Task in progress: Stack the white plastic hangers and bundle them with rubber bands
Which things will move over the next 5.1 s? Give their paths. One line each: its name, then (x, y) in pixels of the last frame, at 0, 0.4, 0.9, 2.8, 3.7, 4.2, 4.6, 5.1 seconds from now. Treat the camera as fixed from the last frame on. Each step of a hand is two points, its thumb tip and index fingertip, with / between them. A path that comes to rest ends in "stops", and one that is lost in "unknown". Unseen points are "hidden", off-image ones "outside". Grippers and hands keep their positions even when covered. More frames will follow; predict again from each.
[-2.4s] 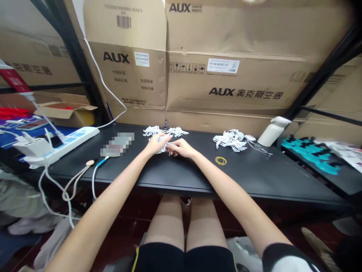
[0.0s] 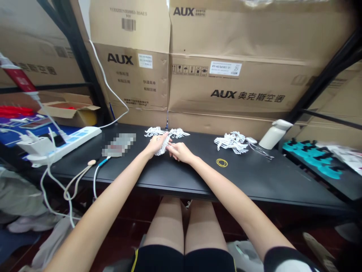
bunch of white plastic hangers: (162, 145) (166, 146) (164, 147) (162, 150) (155, 140) (158, 143) (160, 147) (163, 147)
white plastic hanger: hidden hidden hidden hidden (167, 146) (177, 144) (180, 140) (171, 143)
right hand: (166, 147)/(172, 157) (171, 143)/(177, 153) (170, 145)/(173, 155) (165, 148)/(171, 157) (172, 141)/(175, 148) (181, 148)/(182, 149) (184, 143)/(184, 145) (176, 147)/(175, 148)

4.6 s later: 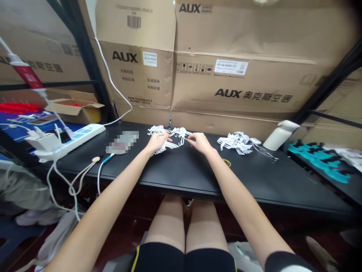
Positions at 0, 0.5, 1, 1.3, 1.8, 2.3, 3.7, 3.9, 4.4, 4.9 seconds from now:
white plastic hanger: (183, 138) (174, 141) (172, 142) (172, 141) (172, 143) (171, 143) hidden hidden hidden hidden
right hand: (187, 141)/(187, 144) (179, 145)/(178, 147) (177, 146)/(177, 149) (178, 147)/(178, 149) (178, 148)/(178, 150) (176, 149)/(176, 150) (177, 145)/(178, 147) (177, 144)/(180, 147) (180, 143)/(180, 144) (177, 144)/(176, 146)

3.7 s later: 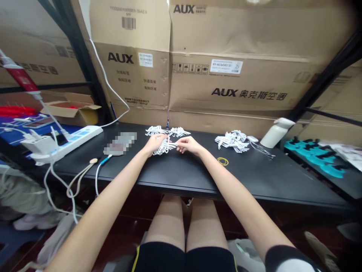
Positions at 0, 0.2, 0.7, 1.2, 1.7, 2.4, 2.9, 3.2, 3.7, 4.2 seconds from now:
bunch of white plastic hangers: (163, 147) (163, 147) (162, 145) (161, 146) (161, 145) (148, 138) (160, 143) (162, 147) (165, 148) (165, 148)
white plastic hanger: hidden hidden hidden hidden hidden (158, 139) (172, 144) (183, 146) (177, 147) (175, 146)
left hand: (168, 136)/(170, 139) (167, 136)/(169, 139) (167, 136)/(168, 140) (166, 135)/(167, 139) (169, 137)/(168, 140) (144, 129)/(146, 131) (163, 132)/(164, 135) (169, 137)/(170, 142) (171, 138)/(172, 143) (172, 138)/(172, 142)
right hand: (174, 145)/(176, 147) (175, 144)/(178, 147) (177, 143)/(177, 144) (174, 144)/(174, 146) (170, 148)/(172, 153) (161, 144)/(164, 143) (177, 146)/(176, 148) (186, 147)/(186, 149) (180, 149)/(181, 151) (179, 149)/(179, 151)

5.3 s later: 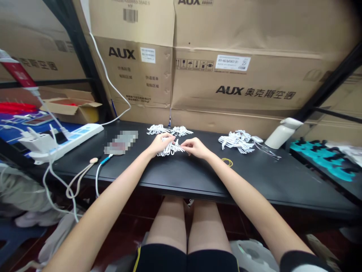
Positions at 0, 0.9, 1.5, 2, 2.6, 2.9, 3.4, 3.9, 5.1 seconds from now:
bunch of white plastic hangers: (168, 148) (169, 148) (171, 149) (174, 148) (173, 149) (173, 150) (169, 145) (171, 147) (159, 142)
left hand: (175, 137)/(175, 142) (177, 139)/(176, 141) (179, 142)/(178, 143) (183, 146)/(181, 142) (181, 147)/(181, 142) (182, 151)/(182, 143) (179, 142)/(177, 139) (180, 144)/(179, 140) (162, 132)/(161, 133)

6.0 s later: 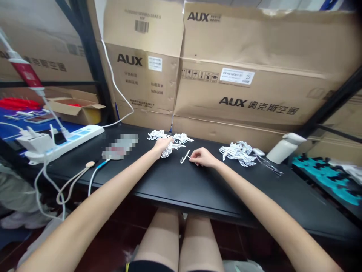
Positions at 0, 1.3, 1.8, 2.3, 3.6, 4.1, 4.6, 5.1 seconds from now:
bunch of white plastic hangers: (167, 148) (186, 155) stops
white plastic hanger: (186, 156) (196, 153) (195, 152) (195, 153) hidden hidden hidden hidden
left hand: (175, 140)/(175, 143) (193, 147)/(193, 151) (195, 149)/(195, 152) (194, 148)/(194, 151) (193, 147)/(193, 151) (193, 147)/(193, 152) (192, 147)/(190, 149) (195, 148)/(193, 147)
right hand: (190, 160)/(192, 162) (200, 158)/(199, 159) (200, 156)/(197, 158) (201, 155)/(198, 157) (200, 157)/(199, 156) (203, 157)/(202, 161) (200, 156)/(199, 159) (199, 157)/(197, 160)

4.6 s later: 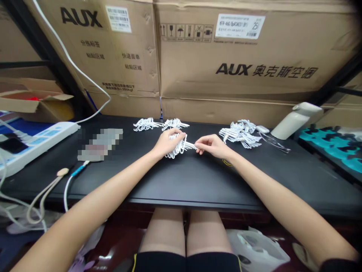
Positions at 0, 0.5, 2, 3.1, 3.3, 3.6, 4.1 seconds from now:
bunch of white plastic hangers: (178, 145) (179, 145) (186, 145) (179, 138) (179, 138) (177, 138) (181, 141)
yellow rubber band: (227, 162) hidden hidden (233, 153) (239, 138) (214, 130) (194, 136)
left hand: (185, 134)/(184, 137) (189, 135)/(186, 135) (195, 151)/(189, 151) (190, 133)/(189, 136) (190, 133)/(190, 135) (186, 131)/(187, 132) (190, 134)/(191, 135)
right hand: (195, 146)/(195, 149) (194, 147)/(192, 150) (191, 152)/(196, 154) (234, 151)/(237, 153) (234, 135)/(238, 137) (213, 125)/(216, 127) (191, 147)/(194, 135)

